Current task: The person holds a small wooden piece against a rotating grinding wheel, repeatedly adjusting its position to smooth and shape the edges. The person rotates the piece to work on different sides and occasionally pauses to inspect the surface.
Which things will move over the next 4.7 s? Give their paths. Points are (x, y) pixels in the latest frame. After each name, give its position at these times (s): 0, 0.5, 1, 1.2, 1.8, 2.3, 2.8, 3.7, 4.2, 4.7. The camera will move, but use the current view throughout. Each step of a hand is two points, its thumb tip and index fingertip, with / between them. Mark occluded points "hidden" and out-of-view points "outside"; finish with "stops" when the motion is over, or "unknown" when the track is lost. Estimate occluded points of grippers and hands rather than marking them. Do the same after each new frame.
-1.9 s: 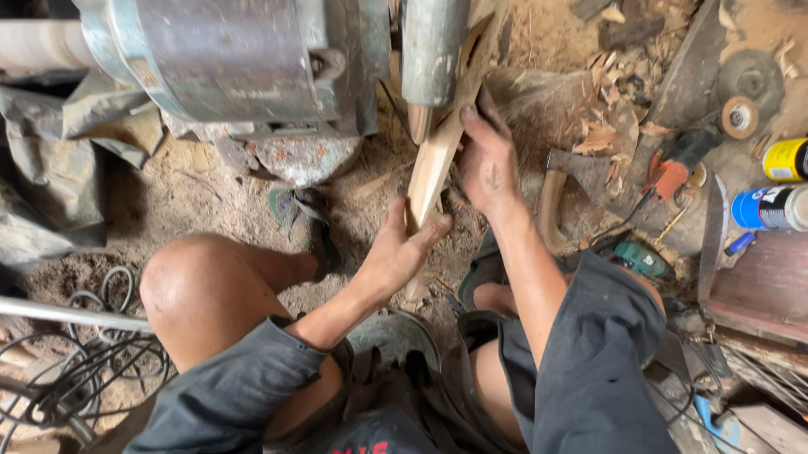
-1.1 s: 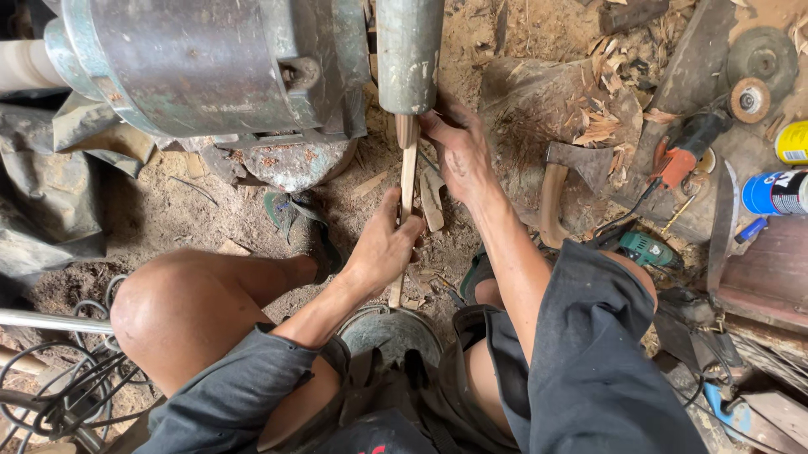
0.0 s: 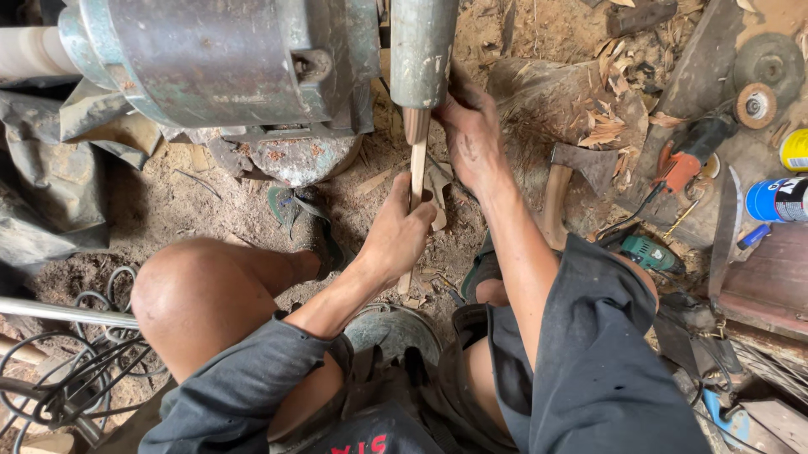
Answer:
long pale wooden piece: (419, 146) (414, 157) (429, 139) (422, 151) (417, 159) (416, 166) (427, 156) (419, 166) (419, 156) (414, 159)
left hand: (427, 207)/(422, 194) (416, 241)/(407, 214) (430, 214)/(420, 190) (430, 196)/(414, 166) (417, 239)/(409, 211) (410, 266)/(399, 230) (430, 222)/(407, 180) (421, 241)/(415, 215) (422, 212)/(414, 197) (415, 225)/(410, 202)
right hand: (438, 97)/(442, 57) (430, 129)/(434, 93) (454, 107)/(457, 68) (444, 92)/(440, 61) (430, 130)/(433, 92) (431, 154)/(434, 108) (447, 130)/(448, 84) (435, 141)/(426, 113) (440, 98)/(425, 82) (435, 117)/(435, 78)

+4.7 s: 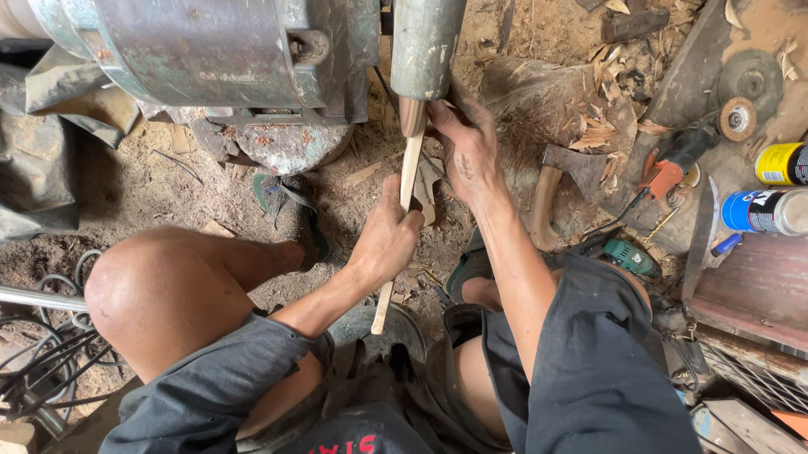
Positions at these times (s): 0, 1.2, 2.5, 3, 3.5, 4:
long pale wooden piece: (413, 151) (417, 147) (465, 114) (417, 146) (412, 147) (409, 148)
left hand: (412, 219)/(406, 195) (428, 201)/(416, 167) (459, 237)/(413, 194) (435, 195)/(409, 154) (430, 198)/(423, 175) (422, 221)/(415, 185)
right hand: (436, 109)/(436, 70) (435, 88)/(425, 67) (498, 116)/(469, 87) (453, 79)/(455, 40) (433, 90)/(423, 65) (424, 115)/(414, 94)

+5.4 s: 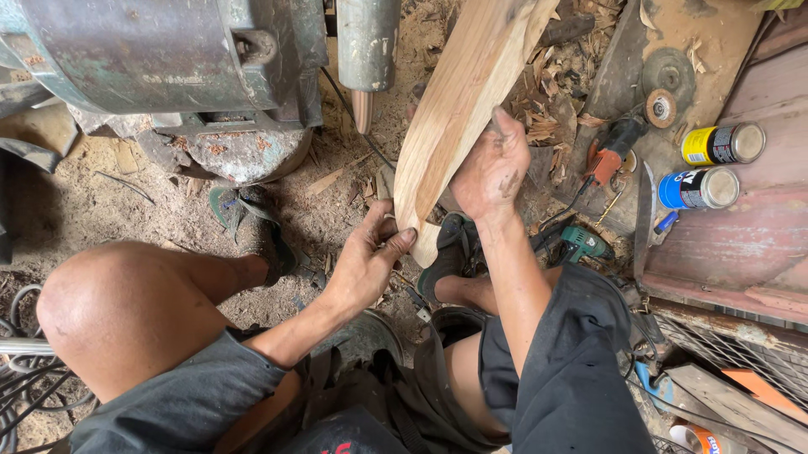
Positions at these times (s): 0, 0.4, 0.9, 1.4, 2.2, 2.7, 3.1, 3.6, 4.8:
long pale wooden piece: (462, 106) (435, 107) (372, 138) (367, 152) (368, 165) (401, 180) (370, 175) (375, 182) (377, 179)
left hand: (411, 234)/(410, 215) (423, 221)/(383, 178) (390, 176)/(387, 159) (384, 213)/(380, 188) (380, 271)/(368, 237) (418, 249)/(393, 220) (378, 214)/(381, 217) (380, 220)/(383, 212) (389, 218)/(388, 219)
right hand: (506, 108)/(457, 80) (476, 98)/(438, 79) (390, 71)/(381, 44) (377, 107)/(371, 87) (383, 150)/(381, 114) (424, 144)/(407, 114) (384, 127)/(374, 98) (389, 133)/(378, 109) (392, 127)/(378, 101)

